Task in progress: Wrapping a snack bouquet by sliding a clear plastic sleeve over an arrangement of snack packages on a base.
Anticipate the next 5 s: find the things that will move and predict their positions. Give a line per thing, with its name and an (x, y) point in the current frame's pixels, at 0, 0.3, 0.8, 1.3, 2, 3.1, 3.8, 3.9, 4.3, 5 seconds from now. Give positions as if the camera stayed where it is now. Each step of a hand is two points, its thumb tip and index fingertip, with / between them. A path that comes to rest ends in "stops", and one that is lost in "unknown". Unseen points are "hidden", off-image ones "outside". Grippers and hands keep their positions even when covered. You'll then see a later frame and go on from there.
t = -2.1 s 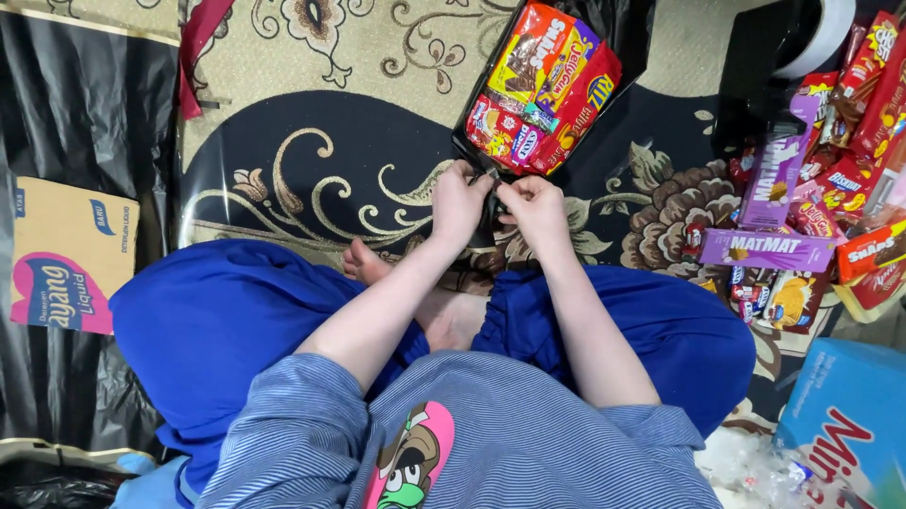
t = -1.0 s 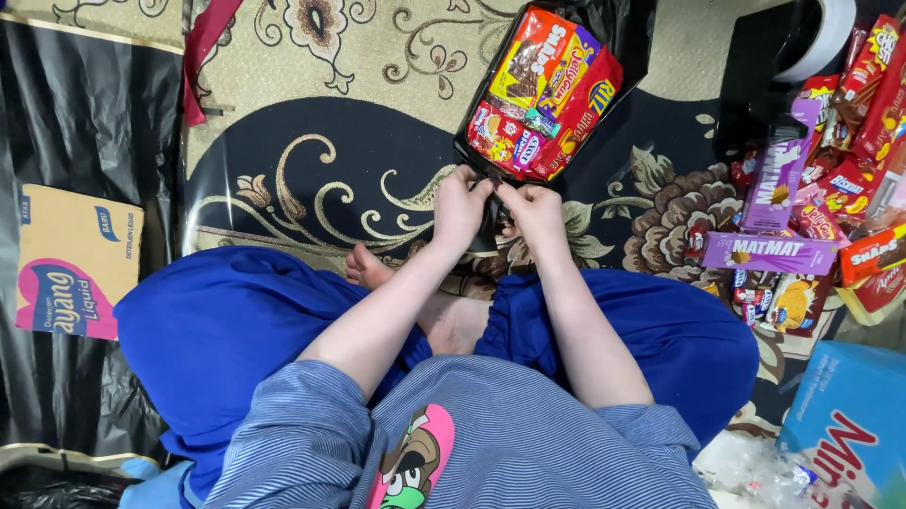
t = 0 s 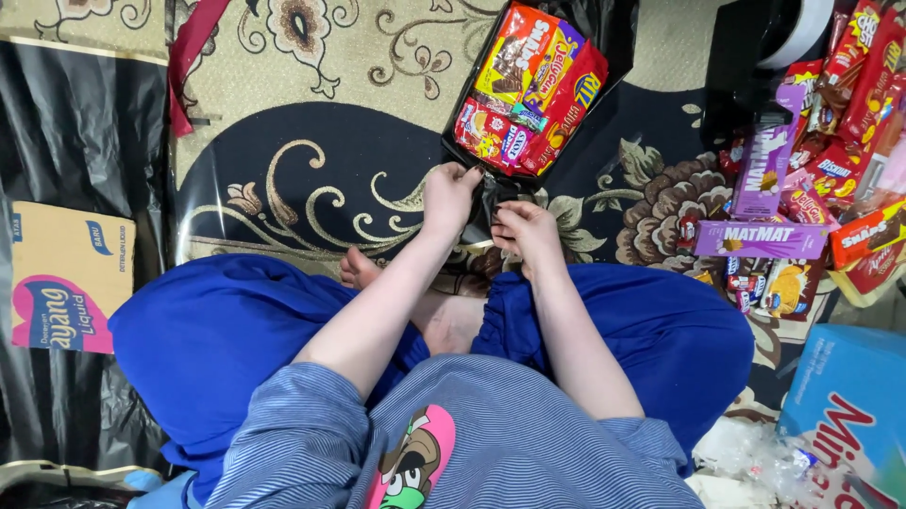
snack bouquet in black wrapping: (532, 89) (533, 91) (531, 92) (534, 94) (533, 90) (530, 99) (537, 103) stops
right hand: (499, 209)/(499, 207) (489, 202)/(490, 204) (496, 200)/(493, 198) (497, 198)/(496, 204) (579, 166)/(580, 146) (494, 191)/(490, 194) (509, 227)/(569, 194) stops

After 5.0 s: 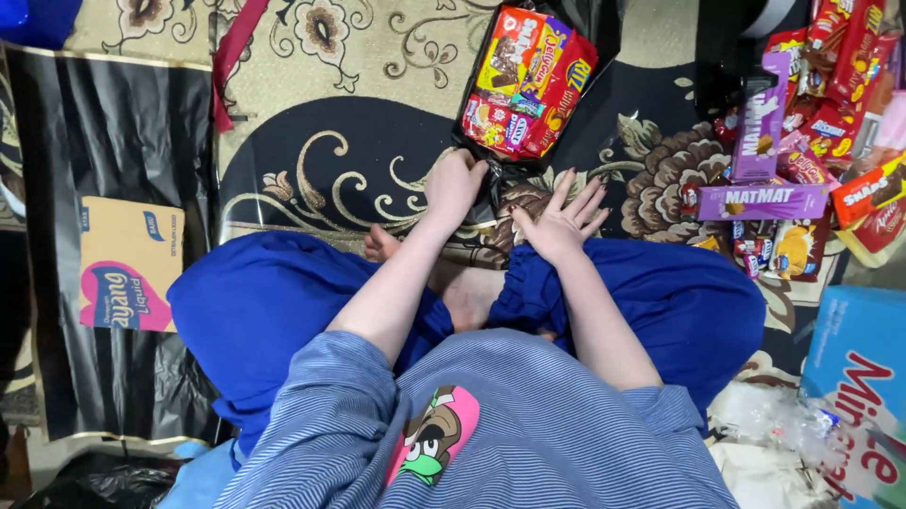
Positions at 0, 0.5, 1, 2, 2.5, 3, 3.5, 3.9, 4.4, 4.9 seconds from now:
left hand: (484, 166)/(474, 174) (297, 149)/(274, 150) (346, 152)/(292, 146) (433, 218)/(421, 191) (434, 213)/(424, 188) (414, 221)/(407, 196) (422, 223)/(410, 200) (426, 227)/(413, 202) (452, 250)/(437, 226) (460, 265)/(442, 241)
right hand: (513, 207)/(572, 172) (511, 208)/(570, 175) (512, 208)/(570, 176) (514, 208)/(570, 168) (799, 242)/(843, 230) (855, 244)/outside (859, 262)/(869, 295) (890, 252)/outside (792, 355)/(804, 343) outside

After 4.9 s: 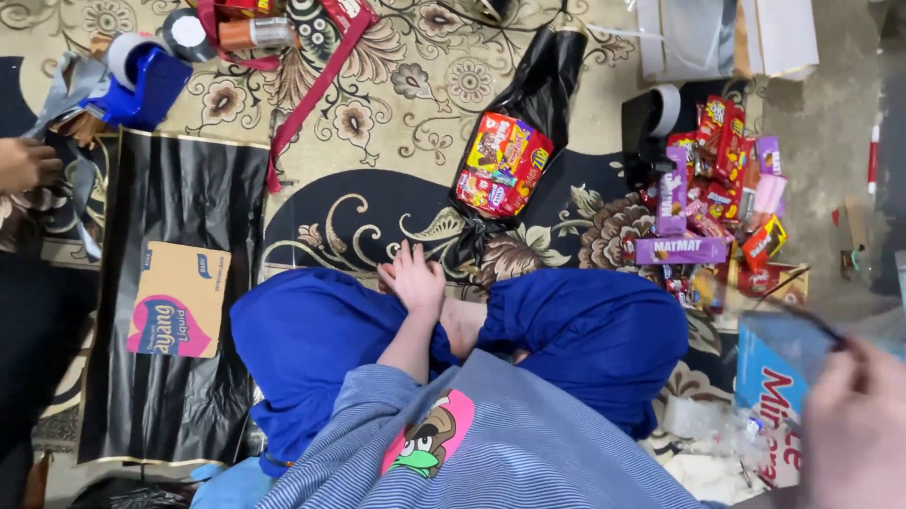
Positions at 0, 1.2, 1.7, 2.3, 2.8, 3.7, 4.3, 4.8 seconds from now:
snack bouquet in black wrapping: (507, 158) (507, 158) (507, 158) (507, 158) (507, 158) (484, 161) (485, 161) (481, 169)
clear plastic sleeve with black edge: (772, 332) (551, 206) (512, 185) (493, 190) (487, 186) (488, 138) (485, 140) (482, 150)
left hand: (432, 263)/(418, 245) (466, 245)/(468, 223) (420, 242)/(416, 215) (419, 244)/(416, 225) (416, 233)/(400, 199) (451, 149)/(451, 132) (439, 128)/(450, 140) (438, 132)/(447, 142)
right hand: (847, 361)/(857, 343) (574, 286)/(588, 269) (547, 267)/(568, 245) (541, 257)/(547, 238) (538, 248)/(547, 228) (535, 148)/(525, 155) (534, 139)/(538, 131) (517, 164)/(521, 156)

